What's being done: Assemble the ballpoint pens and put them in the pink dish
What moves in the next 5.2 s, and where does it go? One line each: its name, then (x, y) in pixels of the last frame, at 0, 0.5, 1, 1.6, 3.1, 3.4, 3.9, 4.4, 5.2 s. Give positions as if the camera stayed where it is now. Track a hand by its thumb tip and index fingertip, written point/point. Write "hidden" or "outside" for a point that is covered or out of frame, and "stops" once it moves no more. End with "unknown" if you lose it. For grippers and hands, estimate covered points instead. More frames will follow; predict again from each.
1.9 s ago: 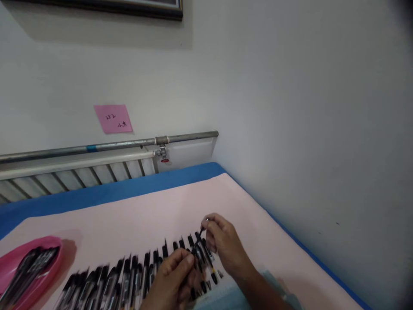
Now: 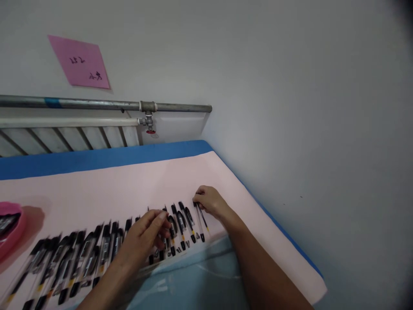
pen cap with black clip: hidden hidden (198, 202) (205, 208) (198, 214) stops
right hand: (194, 199)/(196, 198) (198, 199)/(195, 201) (197, 206)/(194, 209) (206, 213)/(201, 216) (211, 221)/(206, 222) (213, 230)/(208, 228) (213, 232)/(209, 233) (211, 229)/(208, 233) (210, 224)/(203, 224)

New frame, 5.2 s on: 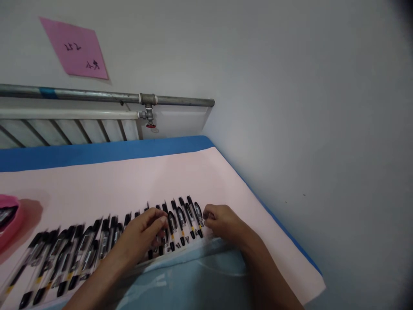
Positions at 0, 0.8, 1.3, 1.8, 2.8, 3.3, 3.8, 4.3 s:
clear pen with black grip: hidden hidden outside outside (156, 208) (152, 211) stops
pen cap with black clip: hidden hidden hidden hidden (200, 171) (172, 190) (176, 188) (174, 192)
left hand: (169, 216)/(170, 220) (107, 215)/(117, 208) outside outside (158, 199)/(165, 197) (157, 204)/(162, 200) (157, 200)/(163, 207) (159, 202)/(164, 207)

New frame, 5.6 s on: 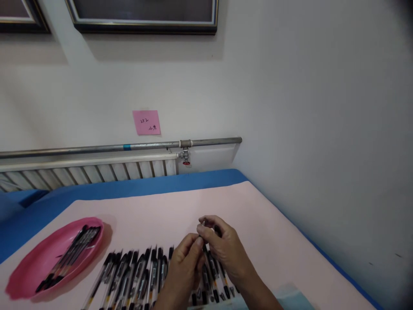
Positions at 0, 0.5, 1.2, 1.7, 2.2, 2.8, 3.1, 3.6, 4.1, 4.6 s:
clear pen with black grip: (197, 245) (203, 249) (191, 254) (190, 254) (192, 253) (244, 248) (250, 253) (242, 253) (244, 254) (247, 264)
pen cap with black clip: (217, 229) (230, 225) (224, 226) (224, 225) (215, 233) (255, 227) (252, 227) (241, 229) (244, 232) (250, 246)
left hand: (203, 234)/(205, 243) (209, 240)/(209, 250) (201, 236)/(203, 243) (200, 236)/(201, 242) (202, 237)/(203, 247) (200, 238)/(205, 243) (201, 239)/(205, 244) (200, 236)/(205, 243) (201, 238)/(205, 244) (195, 236)/(198, 240)
right hand: (202, 224)/(200, 222) (213, 215)/(210, 219) (210, 217)/(209, 223) (209, 221)/(208, 225) (198, 232)/(201, 237) (240, 227)/(244, 232) (242, 231)/(246, 236) (235, 234)/(234, 238) (238, 239)/(237, 242) (249, 250)/(249, 257)

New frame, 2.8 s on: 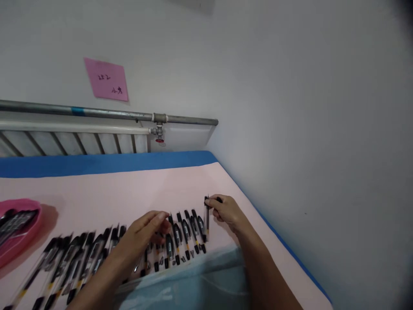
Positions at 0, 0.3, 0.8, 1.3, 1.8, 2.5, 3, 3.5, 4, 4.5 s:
clear pen with black grip: (206, 218) (211, 221) (204, 221) (206, 222) (207, 230) (205, 226) stops
pen cap with black clip: (219, 200) (216, 200) (207, 202) (208, 205) (212, 216) (220, 233) (223, 232) (215, 226) (208, 220) (206, 221)
left hand: (166, 212)/(171, 217) (166, 213)/(171, 217) (166, 211)/(171, 217) (166, 213)/(170, 218) (161, 211)/(164, 215) (154, 227)/(154, 226) (151, 223)/(151, 222) (149, 221)/(150, 219) (144, 219)/(146, 217) (141, 220)/(143, 216)
right hand: (206, 200)/(209, 204) (206, 204)/(210, 208) (200, 207)/(199, 210) (203, 211)/(201, 213) (211, 219)/(210, 224) (216, 240)/(214, 239) (221, 236)/(213, 233) (214, 216)/(211, 210) (209, 219)/(207, 218) (218, 227)/(213, 229)

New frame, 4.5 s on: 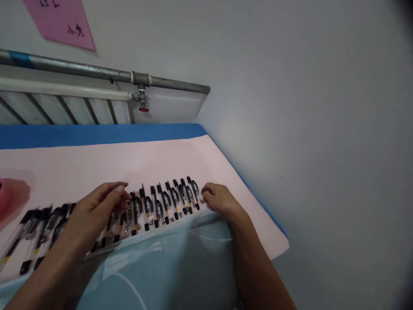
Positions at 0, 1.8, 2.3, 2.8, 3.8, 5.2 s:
clear pen with black grip: hidden hidden outside outside (162, 188) (154, 187)
pen cap with black clip: hidden hidden hidden hidden (199, 156) (179, 168)
left hand: (126, 187)/(128, 185) (10, 207)/(27, 200) outside outside/(5, 171) (167, 181)/(170, 181) (160, 177)/(162, 185)

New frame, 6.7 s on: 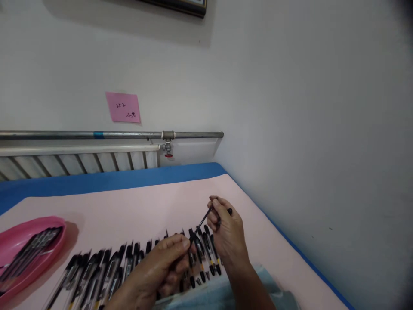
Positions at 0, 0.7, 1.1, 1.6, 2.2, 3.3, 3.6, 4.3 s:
clear pen with black grip: (184, 254) (172, 251) (171, 249) (183, 247) (229, 238) (229, 246) stops
pen cap with black clip: (229, 212) (198, 222) (198, 225) (207, 220) (227, 215) (228, 221) (231, 222) (248, 254)
left hand: (189, 238)/(191, 250) (183, 233)/(184, 239) (183, 230)/(183, 236) (186, 235)/(186, 228) (208, 288)/(209, 275) unknown
right hand: (215, 199)/(213, 199) (184, 216)/(180, 218) (182, 224)/(179, 227) (193, 220)/(196, 222) (220, 221)/(224, 222) (224, 226)/(222, 228) (230, 227)/(226, 230) (239, 250)/(240, 259)

